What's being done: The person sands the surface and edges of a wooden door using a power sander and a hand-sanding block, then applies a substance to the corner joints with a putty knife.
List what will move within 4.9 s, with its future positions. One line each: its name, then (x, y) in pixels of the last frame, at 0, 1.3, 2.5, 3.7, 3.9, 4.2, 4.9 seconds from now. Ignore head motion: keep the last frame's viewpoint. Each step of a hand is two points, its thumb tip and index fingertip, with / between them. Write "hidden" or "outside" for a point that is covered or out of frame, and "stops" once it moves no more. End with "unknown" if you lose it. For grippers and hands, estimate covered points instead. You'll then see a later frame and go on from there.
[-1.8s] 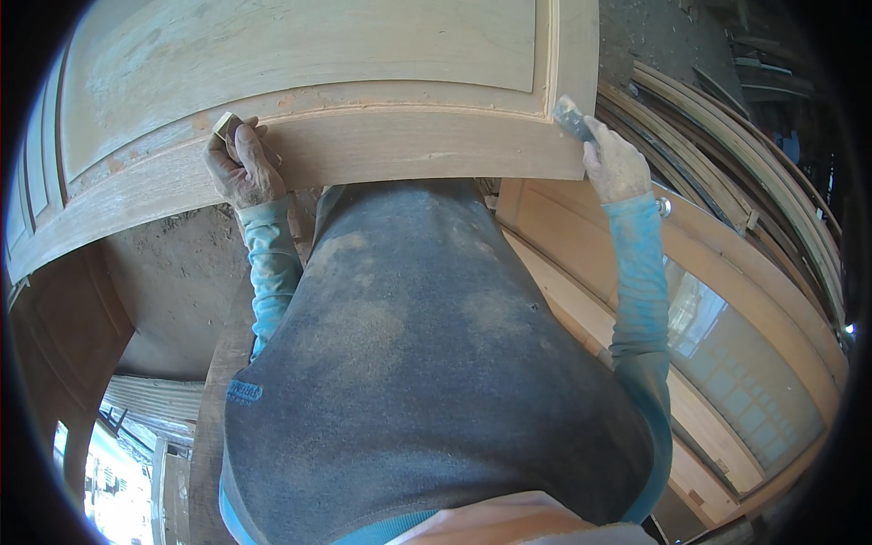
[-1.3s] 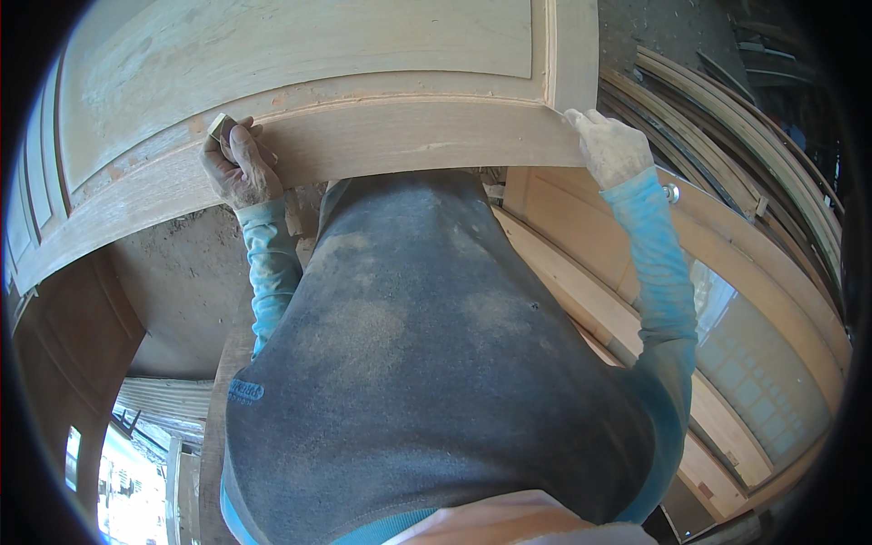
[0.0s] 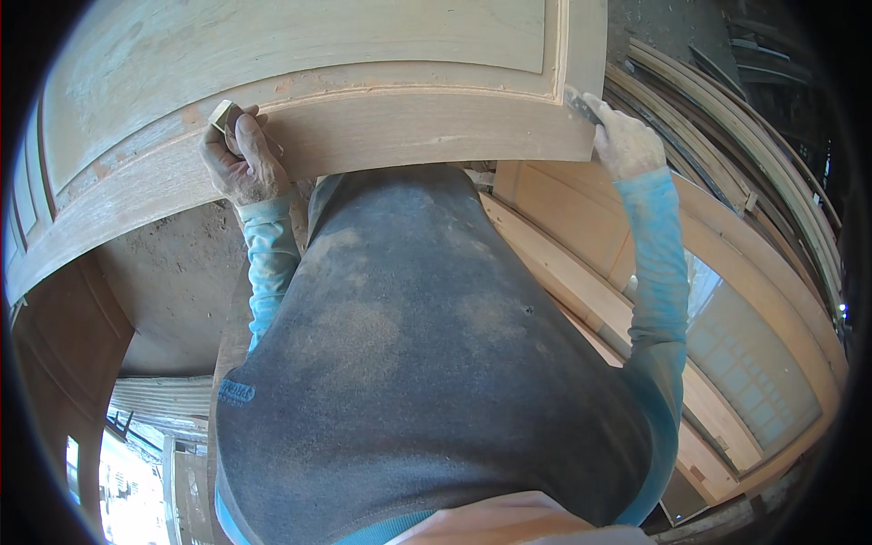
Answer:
putty knife: (593, 116) (579, 114) (597, 87) (569, 100) (557, 93) (590, 105) (592, 108)
small hand-sanding block: (229, 123) (214, 127) (211, 129) (223, 121) stops
left hand: (240, 117)/(229, 112) (227, 120)/(216, 121) (222, 120)/(214, 122) (239, 114)/(222, 110) stops
right hand: (603, 125)/(588, 99) (601, 126)/(579, 100) (615, 99)/(597, 72) (580, 111)/(569, 88) (575, 99)/(572, 84) (601, 114)/(600, 100) (600, 121)/(593, 94)

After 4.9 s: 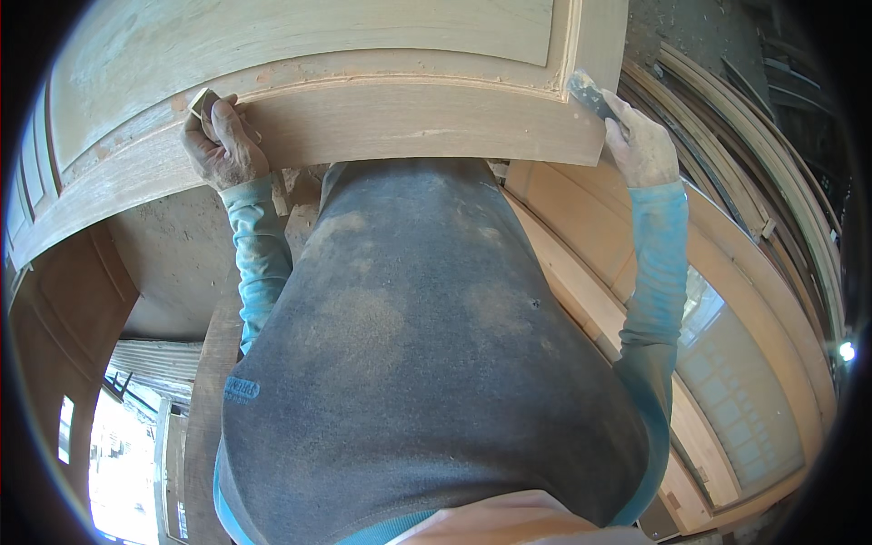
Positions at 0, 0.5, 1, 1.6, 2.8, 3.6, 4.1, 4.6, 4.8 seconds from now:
putty knife: (604, 109) (606, 107) (598, 110) (598, 104) (568, 123) (546, 73) (548, 69) (538, 46) (579, 51)
small hand-sanding block: (206, 108) (206, 107) (206, 107) (206, 108) (219, 120) (229, 138) (226, 125) stops
left hand: (221, 101)/(208, 102) (220, 101)/(207, 101) (220, 100)/(206, 103) (219, 102)/(207, 102) (227, 116)/(221, 110) (235, 138)/(233, 130) (229, 125)/(224, 115) stops
right hand: (611, 125)/(606, 94) (612, 121)/(606, 89) (606, 124)/(602, 92) (612, 121)/(602, 89) (582, 156)/(572, 125) (544, 96)/(558, 63) (541, 92)/(560, 57) (538, 73)/(554, 39) (568, 75)/(589, 47)

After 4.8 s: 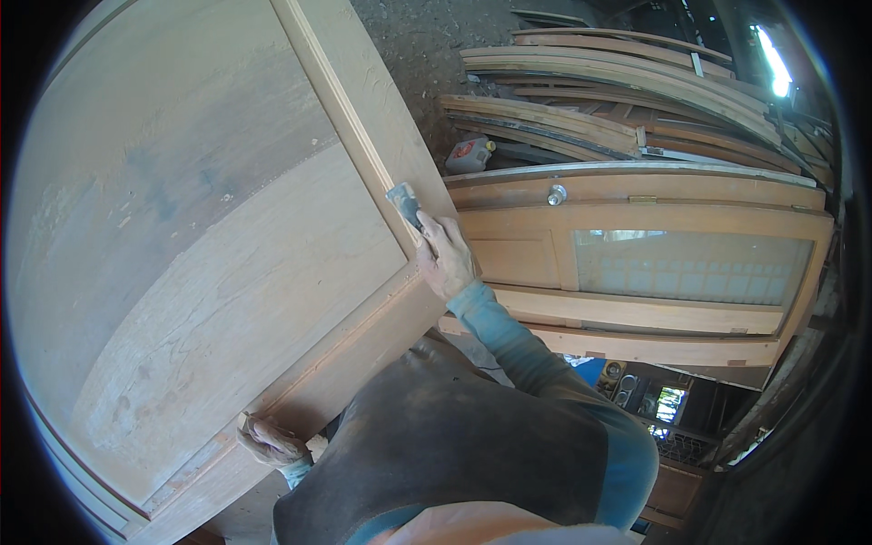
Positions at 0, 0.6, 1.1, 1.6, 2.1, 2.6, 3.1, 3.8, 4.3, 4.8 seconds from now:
putty knife: (416, 222) (412, 222) (413, 222) (413, 222) (414, 222) (414, 221) (438, 222) (424, 285) (410, 293) (304, 217)
small hand-sanding block: (251, 425) (249, 424) (249, 423) (249, 424) (248, 424) (247, 424) (244, 423) (247, 419) (247, 409) (256, 404)
left hand: (253, 427)/(242, 417) (252, 426)/(246, 416) (252, 427)/(247, 418) (252, 426)/(245, 418) (252, 425)/(244, 418) (251, 426)/(242, 417) (250, 424)/(241, 413) (254, 420)/(243, 412) (254, 413)/(240, 401) (262, 412)/(250, 396)
right hand: (420, 245)/(420, 216) (420, 242)/(419, 214) (420, 242)/(419, 213) (419, 241)/(420, 213) (419, 240)/(420, 211) (418, 240)/(420, 211) (440, 237)/(437, 213) (434, 301)/(427, 279) (415, 305)/(410, 282) (304, 370)/(289, 345)

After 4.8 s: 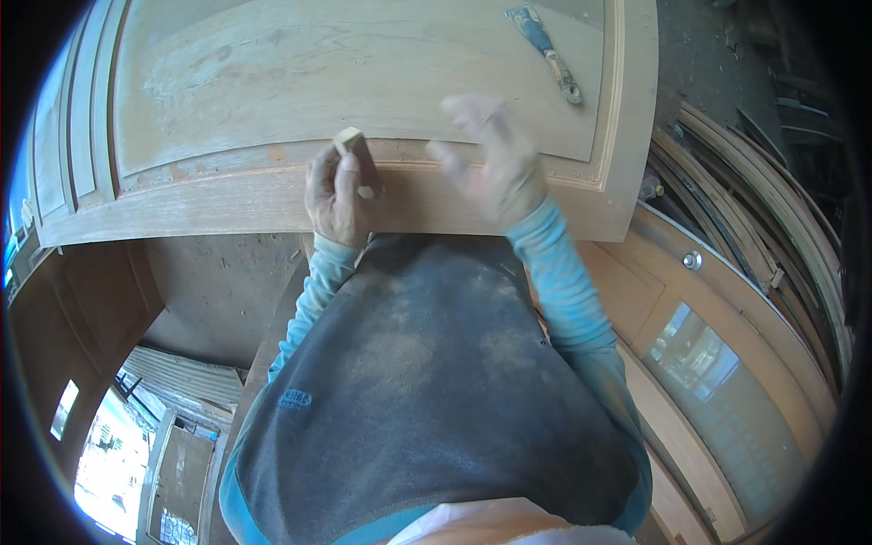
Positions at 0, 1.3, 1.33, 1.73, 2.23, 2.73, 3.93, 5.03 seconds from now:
small hand-sanding block: (354, 150) (442, 144) (446, 145) (393, 146) (400, 148) (419, 146) (404, 150) hidden
left hand: (353, 158)/(354, 141) (212, 170)/(188, 179) (215, 168)/(190, 175) (206, 183)/(188, 190) (211, 184)/(193, 190) (208, 189)/(193, 189) (202, 199)/(189, 196) (223, 209)/(208, 225)
right hand: (449, 145)/(466, 104) (470, 155)/(466, 137) (461, 153)/(457, 136) (392, 152)/(394, 139) (407, 152)/(413, 141) (414, 155)/(417, 141) (396, 158)/(397, 142) (258, 159)/(256, 143)

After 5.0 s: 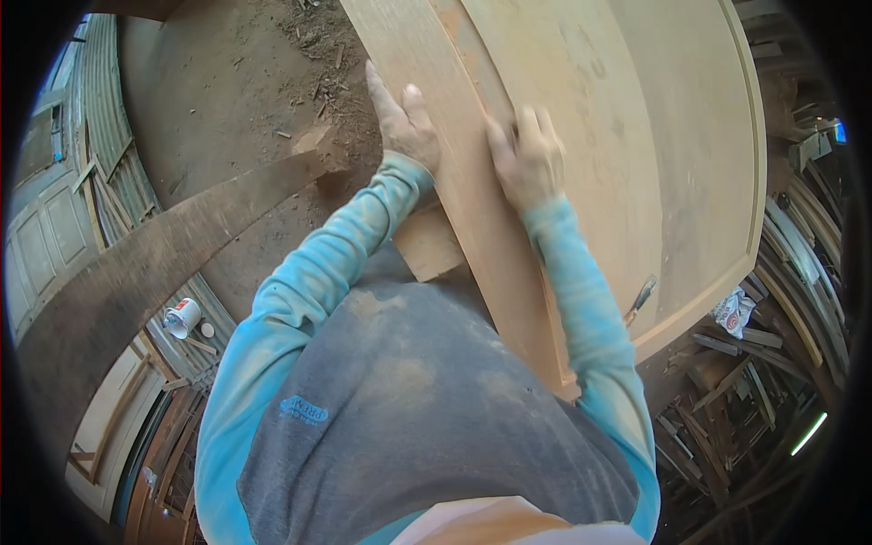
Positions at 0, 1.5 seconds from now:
left hand: (413, 89)/(370, 65) outside
right hand: (493, 127)/(510, 119) outside

